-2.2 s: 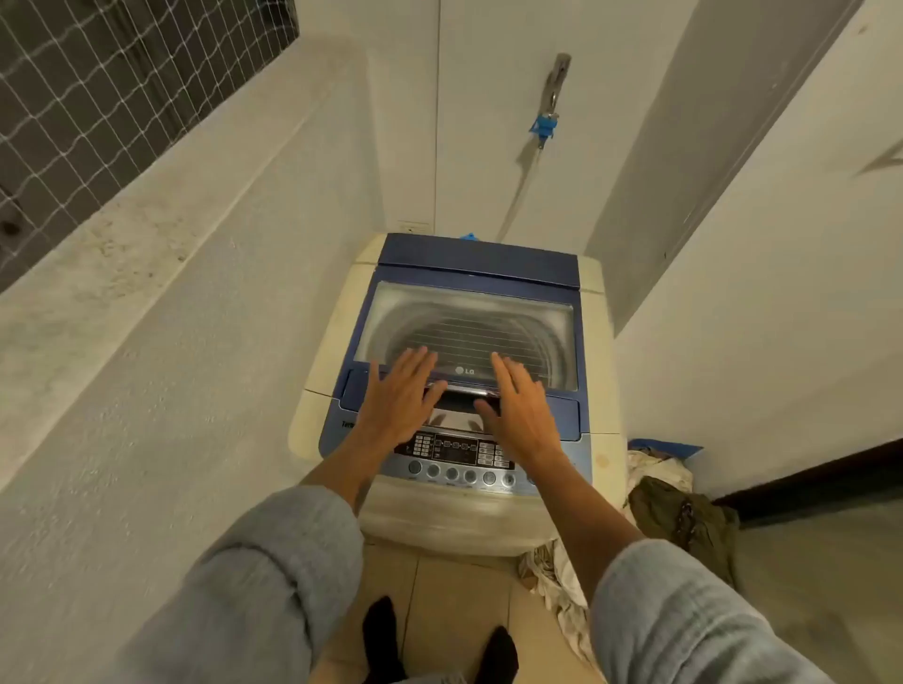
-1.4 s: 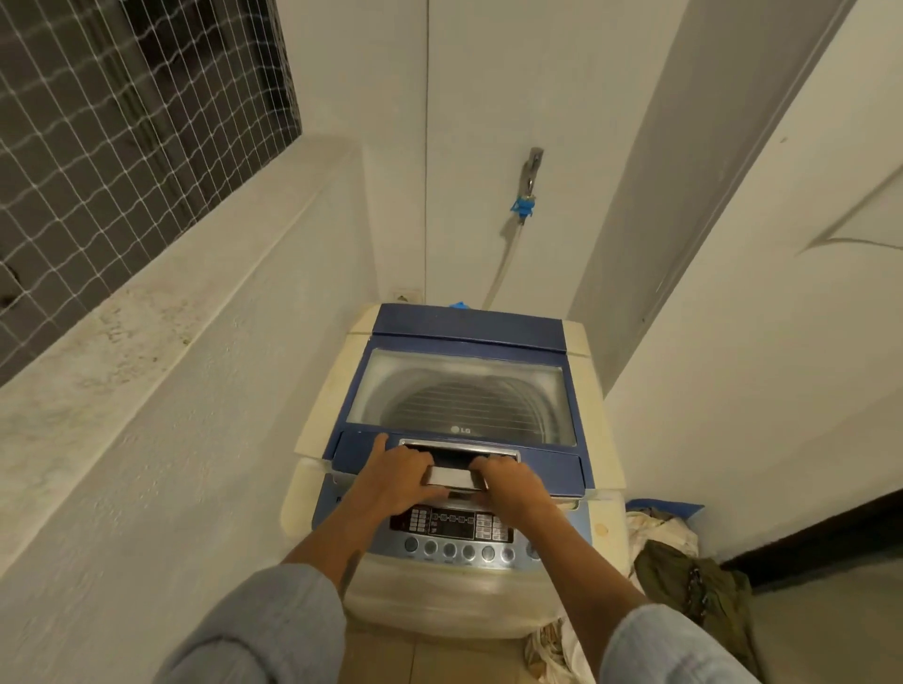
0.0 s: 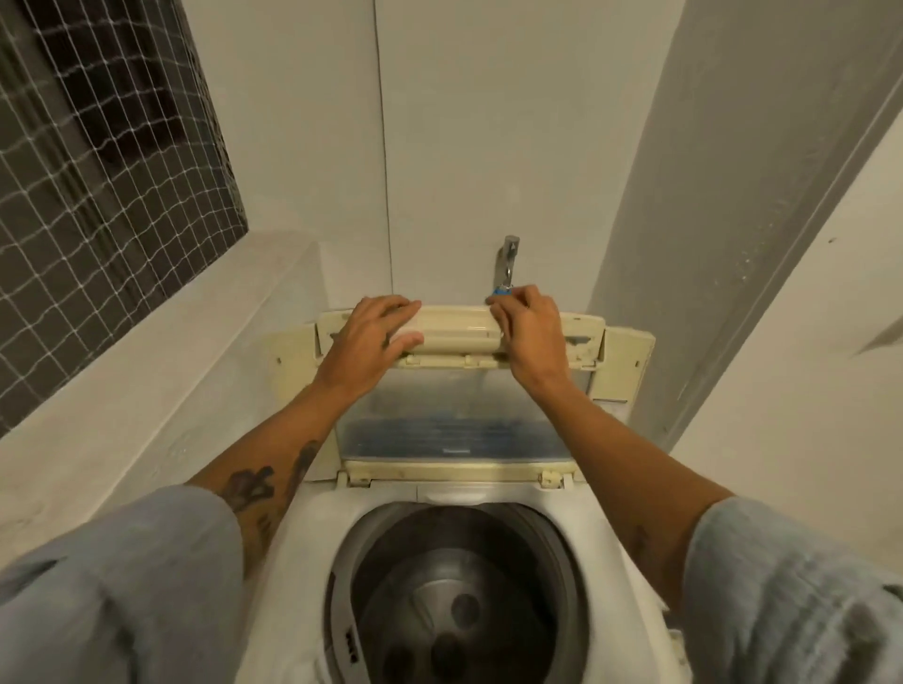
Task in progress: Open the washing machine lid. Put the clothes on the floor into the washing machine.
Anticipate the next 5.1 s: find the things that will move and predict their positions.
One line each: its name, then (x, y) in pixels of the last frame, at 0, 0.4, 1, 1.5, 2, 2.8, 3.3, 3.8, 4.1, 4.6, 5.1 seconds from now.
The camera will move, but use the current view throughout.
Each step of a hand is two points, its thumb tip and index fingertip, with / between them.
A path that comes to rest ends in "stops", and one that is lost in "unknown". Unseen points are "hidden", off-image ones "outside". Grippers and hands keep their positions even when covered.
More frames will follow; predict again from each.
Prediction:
washing machine lid: (459, 395) (461, 390) (438, 386) stops
olive green garment: outside outside outside outside outside outside outside outside outside (734, 538) (450, 554)
left hand: (416, 332)/(414, 301) (418, 329)/(414, 299) (414, 360)/(403, 313) (583, 459)/(575, 404) (850, 655)/(830, 582) outside/(769, 683) outside outside outside (764, 476)/(747, 423) (436, 480)/(421, 426)
right hand: (501, 306)/(492, 303) (485, 318)/(494, 298) (493, 343)/(514, 304) (634, 469)/(671, 419) outside outside outside outside outside (753, 522)/(732, 448) (442, 543)/(444, 454)

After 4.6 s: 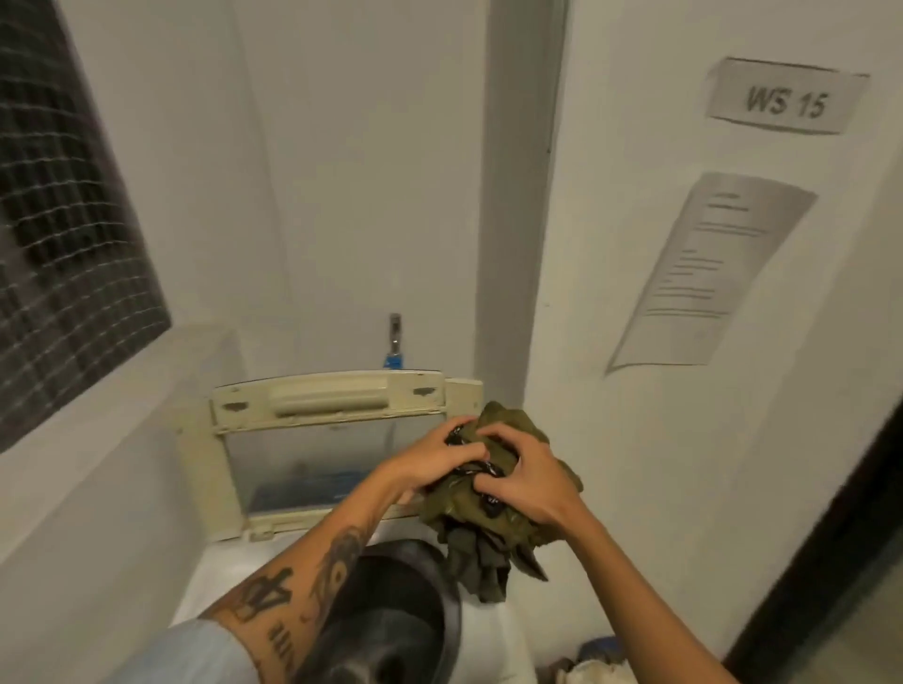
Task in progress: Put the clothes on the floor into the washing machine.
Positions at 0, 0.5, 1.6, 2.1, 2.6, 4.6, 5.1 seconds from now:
olive green garment: (494, 505) (290, 534) (443, 661) hidden hidden hidden hidden
cream striped sheet: (600, 674) (600, 674) (600, 674) (600, 674) (600, 674) (725, 484) (504, 503)
left hand: (491, 454)/(490, 424) (270, 482)/(269, 451) (622, 594)/(618, 577) outside/(643, 667) outside (656, 544)/(667, 532) unknown
right hand: (475, 482)/(470, 438) (264, 518)/(273, 462) (638, 645)/(640, 626) outside outside (795, 431)/(818, 417) unknown

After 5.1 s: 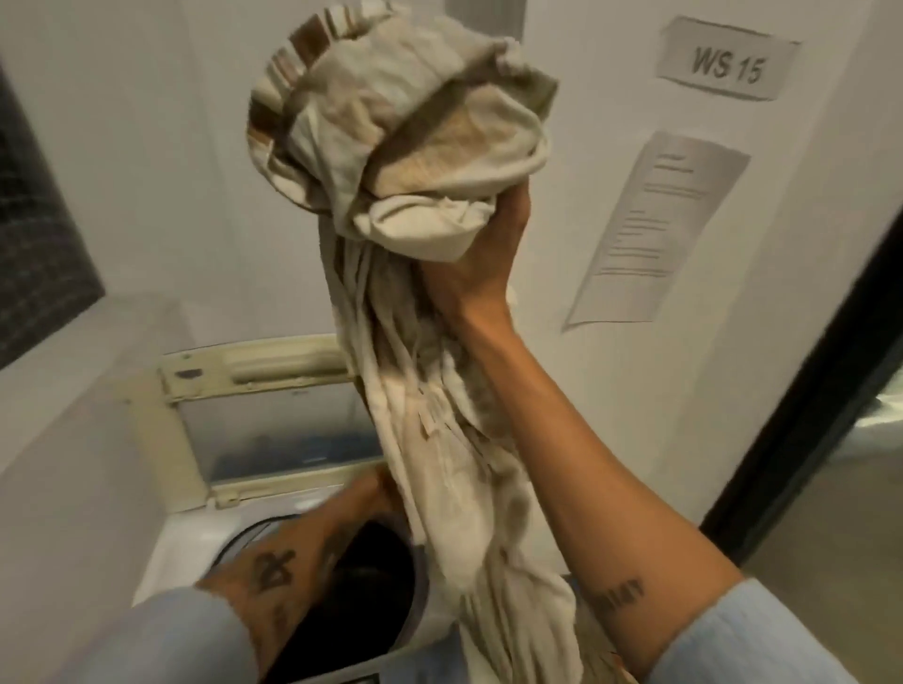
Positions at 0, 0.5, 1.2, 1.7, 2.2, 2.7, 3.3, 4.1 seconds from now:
cream striped sheet: (475, 452) (324, 477) (454, 567) (448, 564) (436, 555) (348, 532) (395, 591) (387, 536)

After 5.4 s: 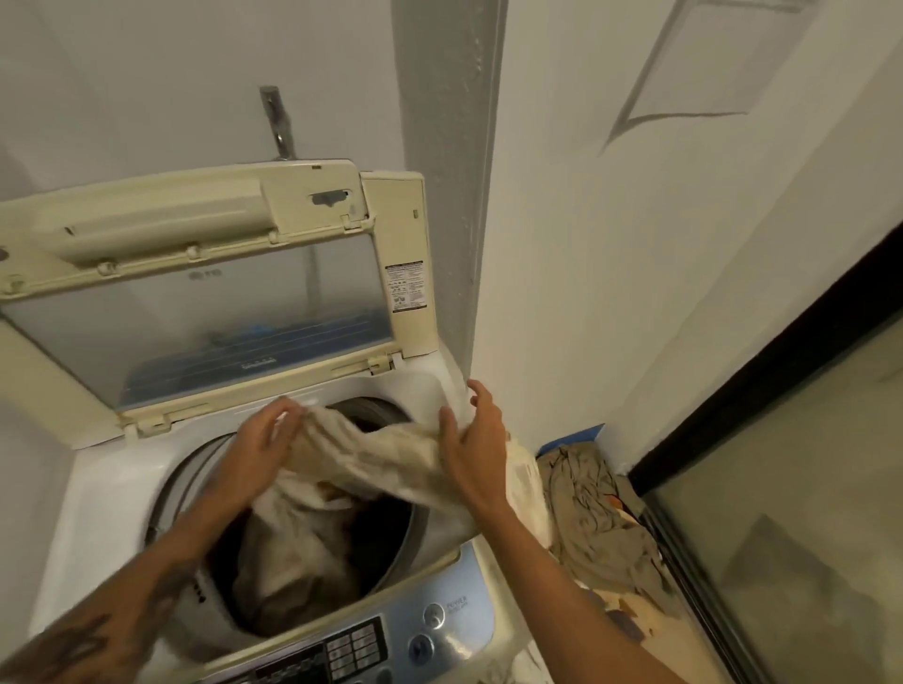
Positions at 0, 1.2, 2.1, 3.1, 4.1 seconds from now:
cream striped sheet: (360, 479) (322, 506) stops
taupe brown sheet: (600, 522) (600, 522) (587, 506) (628, 469) (721, 191)
left hand: (303, 410)/(310, 424) (634, 464)/(622, 454) (575, 515)/(552, 508) (630, 455)/(616, 455) (587, 205)/outside
right hand: (446, 408)/(469, 380) (656, 477)/(668, 461) (586, 517)/(607, 520) (647, 434)/(640, 456) outside

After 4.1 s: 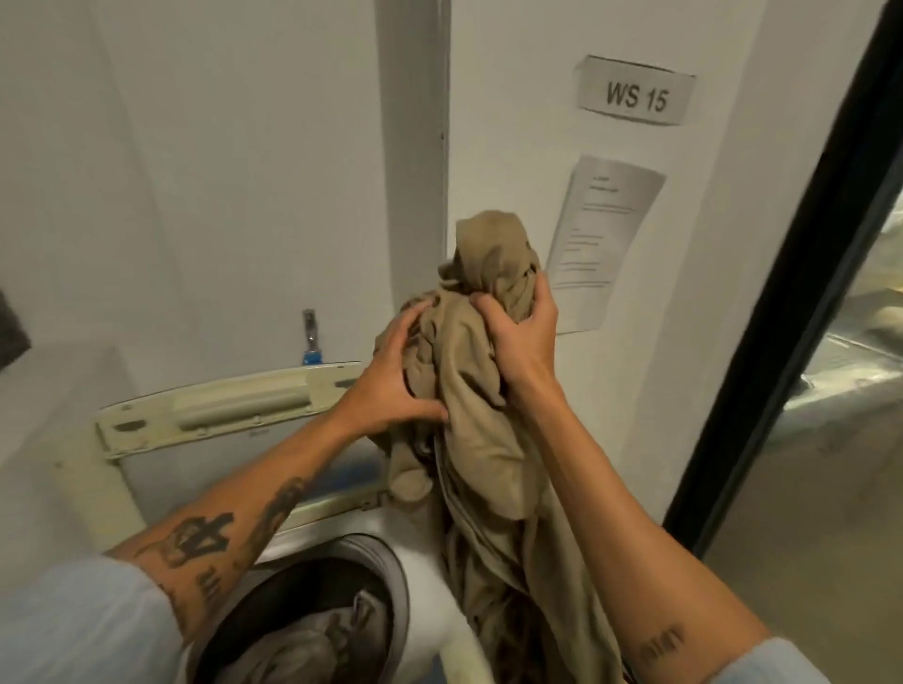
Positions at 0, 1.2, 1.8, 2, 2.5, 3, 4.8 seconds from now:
taupe brown sheet: (480, 409) (306, 583) (402, 602) (395, 601) (400, 594) (299, 582) (354, 596)
left hand: (459, 406)/(427, 306) (234, 583)/(275, 544) (297, 655)/(290, 656) (384, 640)/(385, 574) (395, 602)/(397, 588) (244, 548)/(241, 529) (312, 601)/(329, 583)
right hand: (478, 294)/(500, 269) (280, 571)/(306, 487) (304, 630)/(301, 601) (362, 521)/(353, 514) (358, 537)/(361, 529) (309, 573)/(335, 492) (284, 666)/(276, 640)

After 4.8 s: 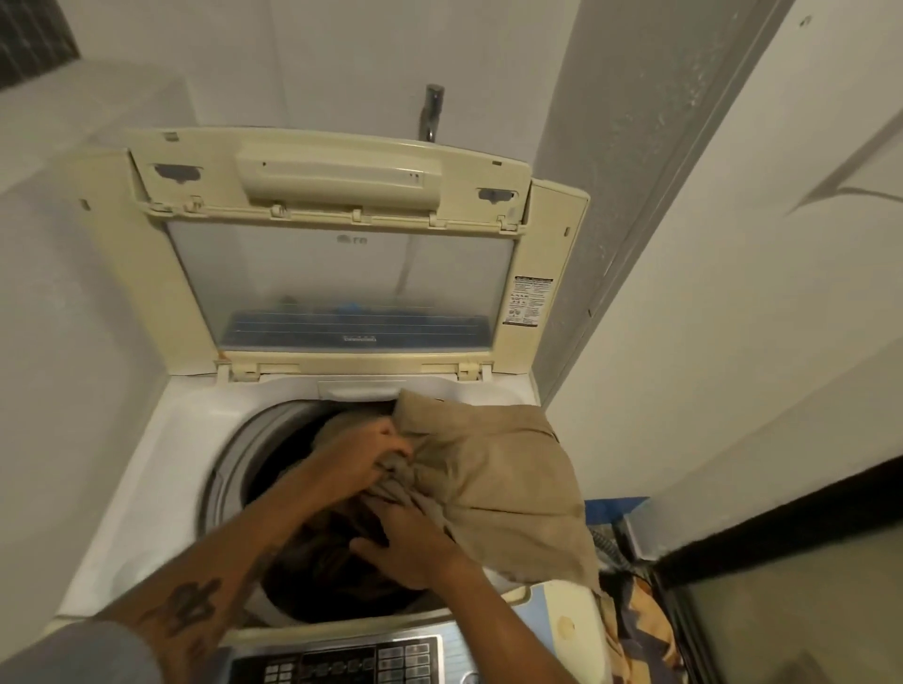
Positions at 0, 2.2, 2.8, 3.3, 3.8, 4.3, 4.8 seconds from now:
taupe brown sheet: (444, 479) (299, 499) (361, 529) (410, 576) (582, 566) stops
left hand: (390, 466)/(413, 452) (279, 446)/(268, 414) (355, 504)/(375, 469) (447, 439)/(450, 435) (751, 550)/(745, 514) (654, 622)/(637, 579) outside/(537, 678)
right hand: (353, 532)/(346, 497) (348, 513)/(365, 449) (374, 515)/(366, 468) (446, 482)/(444, 457) (764, 581)/(766, 543) (673, 656)/(683, 633) outside

